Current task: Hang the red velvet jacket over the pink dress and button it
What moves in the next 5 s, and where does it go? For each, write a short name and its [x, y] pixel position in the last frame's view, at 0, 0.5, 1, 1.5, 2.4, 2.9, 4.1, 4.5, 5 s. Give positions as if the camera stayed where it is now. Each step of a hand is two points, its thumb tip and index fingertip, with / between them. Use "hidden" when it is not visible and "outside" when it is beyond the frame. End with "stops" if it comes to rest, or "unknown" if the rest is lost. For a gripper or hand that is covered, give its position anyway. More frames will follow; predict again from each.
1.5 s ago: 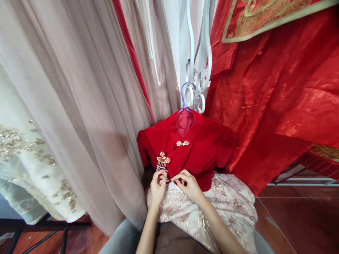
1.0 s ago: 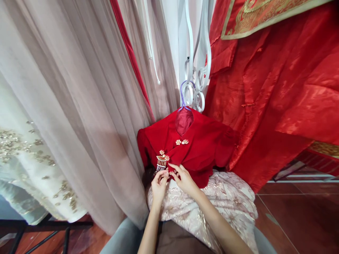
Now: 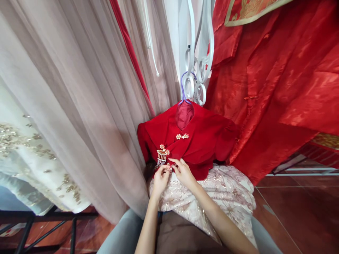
red velvet jacket: [186, 143] [187, 143] [187, 142] [187, 143] [187, 143] [187, 143] [190, 137] [188, 123] [186, 121]
left hand: [170, 170]/[170, 168] [146, 164]/[146, 163] [170, 169]/[170, 167] [172, 170]/[170, 169] [168, 151]/[167, 149] [169, 149]/[162, 148] [171, 138]/[171, 130] [154, 141]/[144, 129] [136, 120]/[139, 119]
right hand: [174, 167]/[168, 160] [204, 153]/[203, 151] [178, 167]/[175, 165] [174, 169]/[173, 166] [181, 180]/[179, 177] [186, 186]/[184, 183] [180, 152]/[179, 142] [189, 149]/[205, 138] [212, 121]/[223, 117]

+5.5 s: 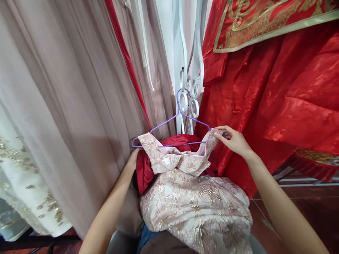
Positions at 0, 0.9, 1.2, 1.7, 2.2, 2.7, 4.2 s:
red velvet jacket: [179, 140] [174, 155] stops
pink brocade dress: [191, 194] [193, 196] [195, 203] [193, 202] [192, 201] [193, 201] [192, 197]
right hand: [214, 134]/[214, 130] [229, 143]/[228, 143] [232, 148]/[231, 148] [237, 142]/[237, 142] [238, 140]/[239, 141] [211, 132]/[210, 133] [211, 130]/[211, 133]

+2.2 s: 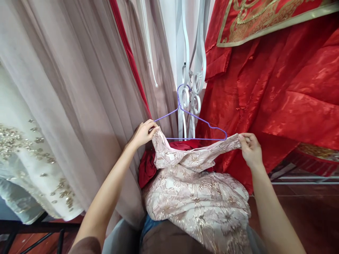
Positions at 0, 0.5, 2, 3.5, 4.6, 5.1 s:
red velvet jacket: [177, 145] [177, 145] [177, 145] [145, 168] [180, 131] [181, 130]
pink brocade dress: [192, 190] [192, 190] [191, 187] [195, 203] stops
left hand: [158, 128]/[158, 130] [155, 129]/[155, 130] [144, 125]/[145, 126] [158, 143]/[159, 140] [139, 117]/[140, 123] [151, 133]/[143, 131]
right hand: [239, 135]/[239, 137] [212, 127]/[211, 128] [212, 125]/[212, 129] [203, 148]/[201, 146] [218, 126]/[216, 117] [229, 114]/[232, 111]

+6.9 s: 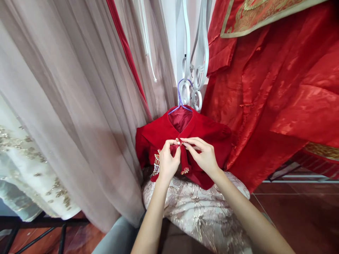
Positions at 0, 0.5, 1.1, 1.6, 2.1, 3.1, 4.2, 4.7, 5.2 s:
left hand: [178, 148]/[178, 145] [181, 147]/[179, 147] [179, 146]/[180, 147] [179, 146]/[177, 151] [174, 150]/[181, 151] [172, 168]/[170, 166] [161, 158]/[159, 155] [154, 161]/[152, 161] [164, 172]/[161, 170]
right hand: [187, 145]/[181, 140] [185, 143]/[179, 138] [185, 143]/[179, 138] [184, 142]/[179, 138] [188, 162]/[189, 164] [180, 170]/[182, 167] [164, 156]/[160, 152] [168, 159]/[166, 156] [169, 172]/[169, 169]

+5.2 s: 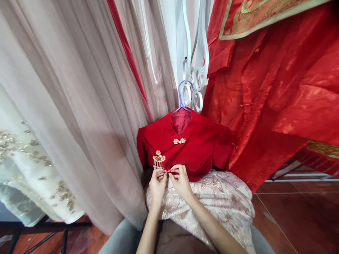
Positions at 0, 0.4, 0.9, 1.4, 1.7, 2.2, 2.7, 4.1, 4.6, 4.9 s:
right hand: [171, 173]/[171, 170] [169, 172]/[167, 171] [169, 171]/[167, 172] [170, 176]/[164, 171] [169, 175]/[163, 168] [169, 171]/[164, 165] [170, 172]/[164, 166] [174, 177]/[172, 169] stops

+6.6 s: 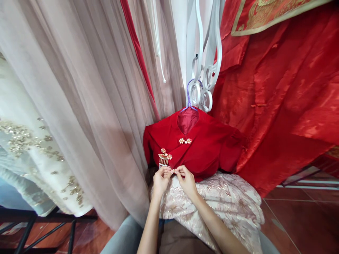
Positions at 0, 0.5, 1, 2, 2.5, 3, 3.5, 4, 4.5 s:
red velvet jacket: [191, 145] [191, 145] [191, 144] [193, 144] [193, 144] [194, 143] [191, 128] [190, 127] hidden
pink brocade dress: [213, 207] [213, 207] [213, 207] [213, 207] [213, 207] [213, 207] [213, 207] [213, 207] [204, 184]
left hand: [173, 171]/[171, 171] [174, 172]/[171, 171] [167, 162]/[166, 160] [186, 149]/[184, 141] [186, 140]/[187, 142] [175, 140]/[178, 133] [157, 143]/[147, 130] [138, 127]/[137, 120] unknown
right hand: [178, 171]/[176, 173] [178, 171]/[176, 173] [178, 171]/[177, 173] [181, 181]/[180, 181] [180, 180]/[179, 181] [180, 150]/[180, 142] [205, 148]/[223, 137] [216, 124]/[227, 117] [223, 133]/[221, 132]

